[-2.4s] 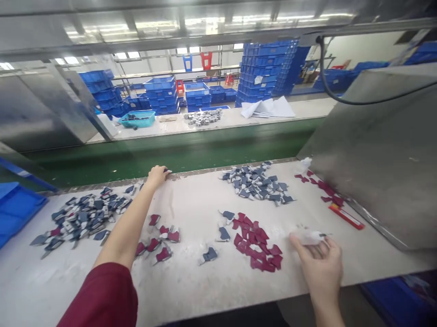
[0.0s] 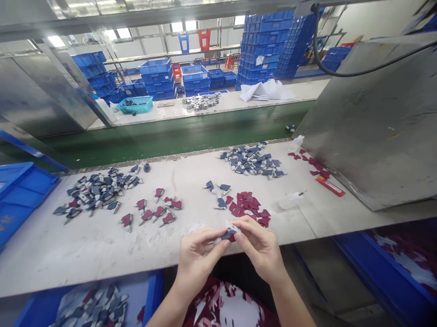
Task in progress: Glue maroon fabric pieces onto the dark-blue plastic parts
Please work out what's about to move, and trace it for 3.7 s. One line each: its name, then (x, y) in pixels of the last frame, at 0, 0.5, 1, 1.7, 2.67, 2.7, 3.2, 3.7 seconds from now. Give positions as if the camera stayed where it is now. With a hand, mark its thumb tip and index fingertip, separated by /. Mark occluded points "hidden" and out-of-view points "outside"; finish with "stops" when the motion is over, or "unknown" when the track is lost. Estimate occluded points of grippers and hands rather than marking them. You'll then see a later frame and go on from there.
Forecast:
dark-blue and white plastic part: (229, 233) (230, 234) (231, 234) (229, 228) (225, 238) (225, 238) (226, 226) (224, 223)
maroon fabric piece: (232, 238) hidden hidden hidden (228, 237) (228, 237) (229, 231) (225, 228)
left hand: (231, 240)/(229, 231) (230, 241)/(231, 232) (230, 243)/(233, 237) (226, 239)/(229, 228) (228, 240)/(235, 235) (229, 240)/(236, 235) (223, 235)/(224, 223) (225, 232)/(222, 219)
right hand: (236, 233)/(227, 226) (234, 235)/(229, 224) (234, 235)/(230, 226) (230, 231)/(226, 222) (235, 236)/(226, 237) (235, 236)/(226, 238) (232, 235)/(228, 219) (226, 232)/(224, 220)

